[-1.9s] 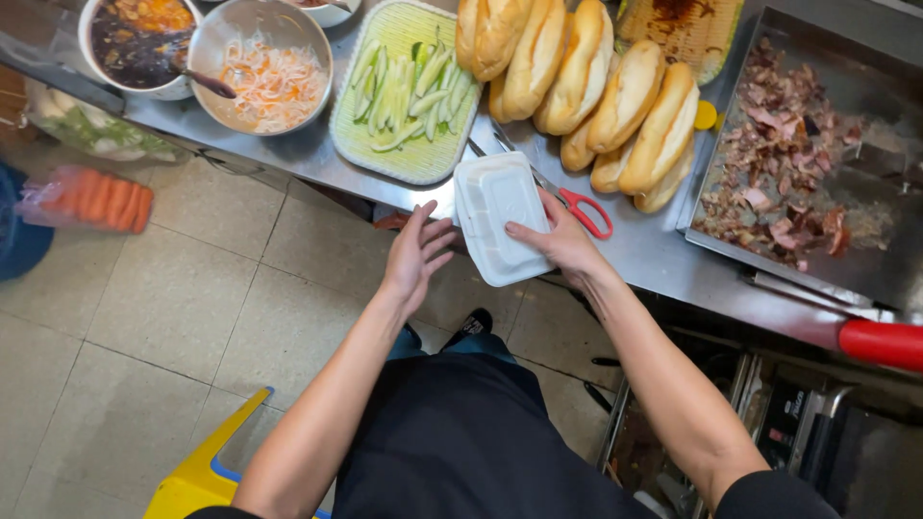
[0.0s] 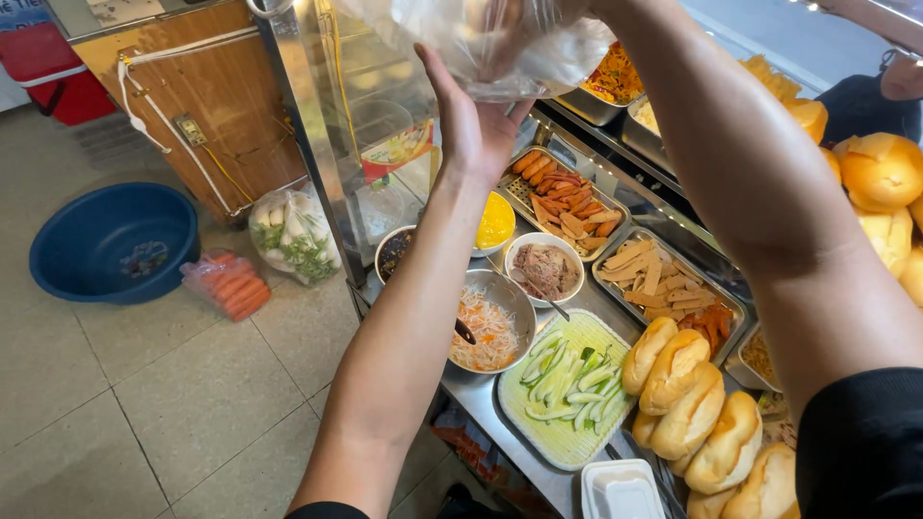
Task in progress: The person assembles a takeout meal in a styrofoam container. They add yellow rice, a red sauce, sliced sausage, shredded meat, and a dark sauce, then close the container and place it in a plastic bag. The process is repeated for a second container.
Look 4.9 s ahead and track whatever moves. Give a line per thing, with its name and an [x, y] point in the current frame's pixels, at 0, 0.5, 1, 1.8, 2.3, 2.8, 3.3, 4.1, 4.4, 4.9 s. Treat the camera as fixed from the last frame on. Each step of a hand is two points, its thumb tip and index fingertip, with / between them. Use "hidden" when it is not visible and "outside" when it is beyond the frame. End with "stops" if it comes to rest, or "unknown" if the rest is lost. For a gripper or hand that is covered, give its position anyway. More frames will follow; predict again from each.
white styrofoam container: [623, 496] [623, 496] [623, 496] [623, 496] [623, 496] [623, 496] [623, 496] [609, 501] [596, 500] outside
left hand: [424, 60]/[473, 41] [421, 75]/[465, 78] [483, 126]/[494, 130] [656, 514]/outside outside outside [479, 477]/[469, 488] outside [450, 517]/[438, 497] [545, 475]/[536, 452]

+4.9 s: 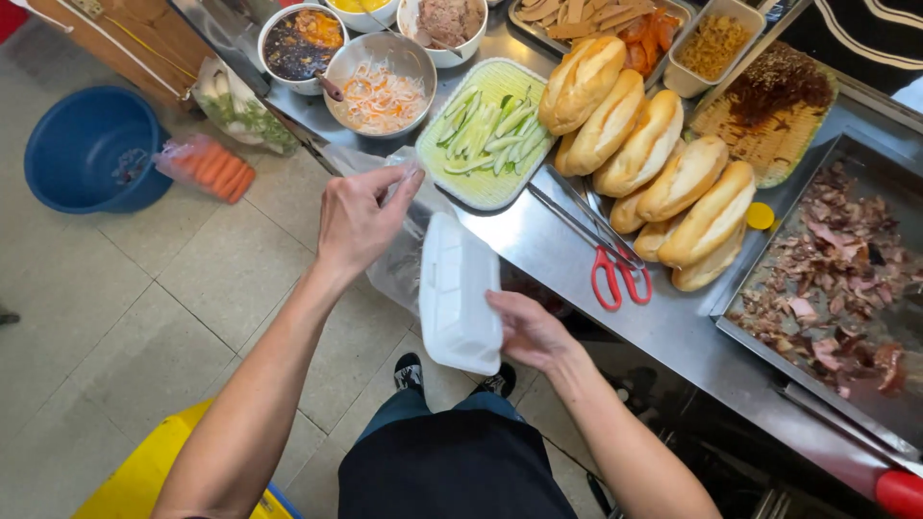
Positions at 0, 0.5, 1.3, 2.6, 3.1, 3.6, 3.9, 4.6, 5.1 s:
white styrofoam container: [460, 294] [532, 209] [578, 254] hidden hidden [568, 241] [568, 241] [568, 241] [558, 253]
clear plastic bag: [397, 231] [510, 233] [559, 265] hidden hidden [554, 253] [554, 253] [575, 235] [567, 242]
left hand: [416, 178]/[412, 166] [504, 327]/[511, 308] [530, 195]/[538, 193] outside unknown
right hand: [494, 293]/[467, 291] [545, 237]/[520, 221] [566, 248]/[566, 256] unknown

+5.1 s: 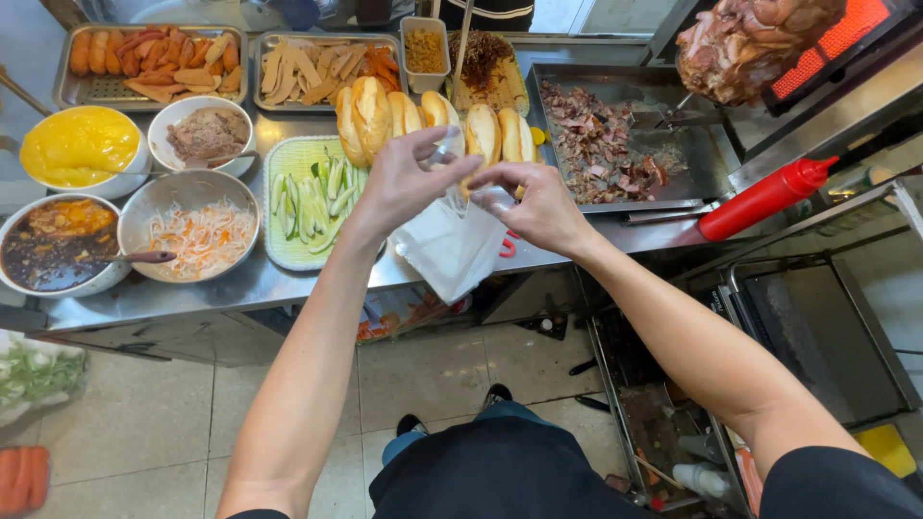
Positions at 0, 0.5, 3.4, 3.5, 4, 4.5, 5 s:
white styrofoam container: [448, 242] [550, 246] hidden hidden hidden hidden hidden
clear plastic bag: [450, 228] [553, 230] hidden hidden hidden hidden hidden
blue banknote: hidden hidden hidden hidden [505, 65] [270, 311] [165, 346]
metal cash drawer: [141, 340] hidden hidden hidden hidden [160, 334] [126, 364]
left hand: [475, 168]/[453, 124] [591, 152]/[615, 129] [445, 4]/[454, 47] [446, 9]/[453, 50] [429, 103]/[418, 88] [144, 322]/[174, 317] [123, 390]/[161, 377]
right hand: [480, 200]/[481, 179] [601, 160]/[595, 94] unknown

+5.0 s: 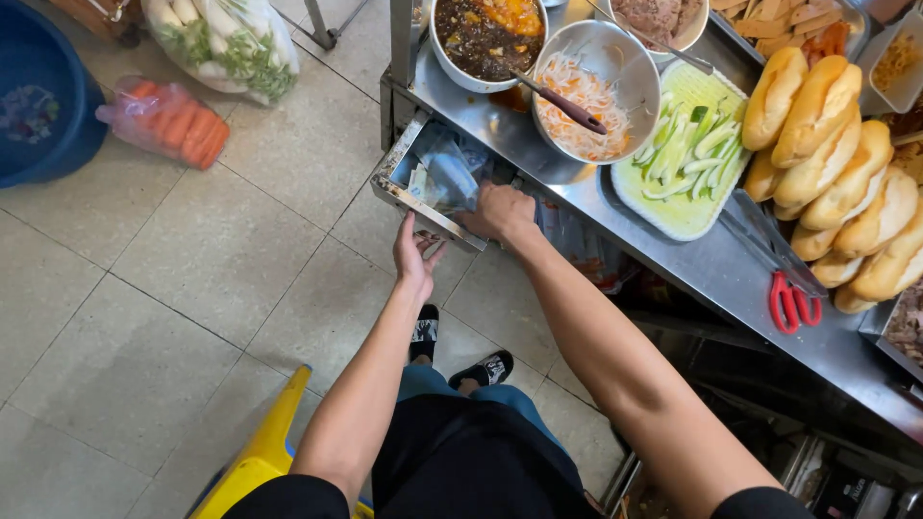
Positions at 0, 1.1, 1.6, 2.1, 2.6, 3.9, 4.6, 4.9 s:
left hand: [409, 192]/[426, 196] outside outside outside outside outside outside outside
right hand: [449, 212]/[487, 178] outside outside outside outside outside outside outside

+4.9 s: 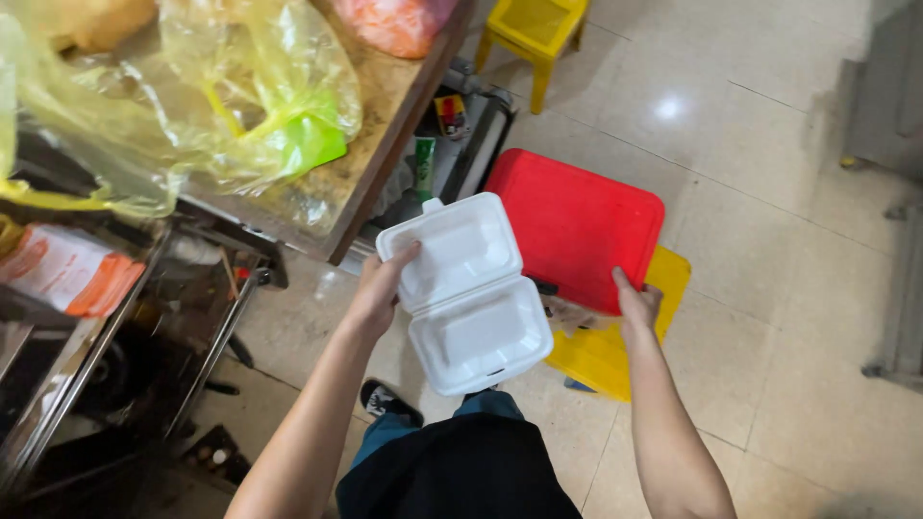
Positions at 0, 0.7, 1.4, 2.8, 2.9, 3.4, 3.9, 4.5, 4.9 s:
white styrofoam container: [463, 294] [352, 333] [462, 330] [463, 334] [463, 329] [457, 312] [484, 295] [514, 304] [472, 327]
red cooler lid: [574, 231] [378, 121] [328, 153] stops
white rice paddle: hidden hidden [525, 254] [552, 238] [549, 238] [540, 246] [599, 249] [543, 241] [589, 250]
portion of yellow rice: hidden hidden hidden hidden hidden [515, 232] [563, 235] [497, 261] [457, 284]
left hand: [414, 248]/[421, 244] [297, 263]/[324, 258] [443, 268]/[443, 271] [432, 282]/[430, 285] [433, 280]/[431, 281] [417, 269]/[414, 266] [449, 240]/[464, 242] [446, 248]/[479, 245] [405, 280]/[434, 274]
right hand: [612, 261]/[622, 265] [474, 168]/[475, 156] [554, 277]/[558, 279] [548, 241]/[549, 244] [545, 235]/[544, 239] [531, 244]/[532, 255] [599, 256]/[600, 269] [578, 262]/[572, 245] [599, 264]/[602, 267]

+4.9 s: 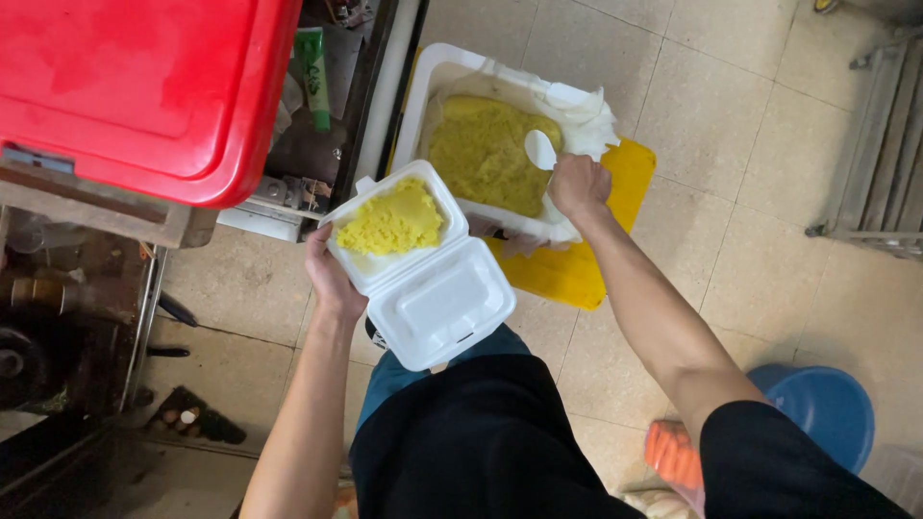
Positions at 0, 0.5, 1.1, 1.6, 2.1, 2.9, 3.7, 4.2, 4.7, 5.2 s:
white styrofoam container: [418, 264] [430, 265] [427, 270] [445, 211] [501, 188] [515, 178] [512, 178] [481, 199] [472, 196] [405, 270]
white rice paddle: [544, 153] [510, 164] [514, 170] [545, 120] [525, 130] [533, 178] [434, 173] [467, 175] [397, 214] [487, 132]
portion of yellow rice: [391, 219] [397, 227] [391, 231] [410, 177] [469, 151] [482, 122] [464, 122] [426, 150] [427, 150] [350, 241]
left hand: [325, 226]/[362, 210] [337, 240]/[369, 224] [330, 244]/[358, 231] [352, 191]/[383, 167] [405, 150]/[443, 130] [441, 120]/[458, 107] [349, 146]/[425, 110] [320, 165]/[397, 124] [322, 183]/[381, 140] [256, 270]/[320, 222]
right hand: [556, 169]/[560, 172] [523, 168]/[518, 171] [508, 173]/[519, 179] [550, 125]/[562, 139] [551, 153]/[546, 132] [606, 194]/[578, 176] [512, 219]/[471, 173] [526, 230]/[506, 182] [471, 252]/[431, 200] [510, 150]/[512, 139]

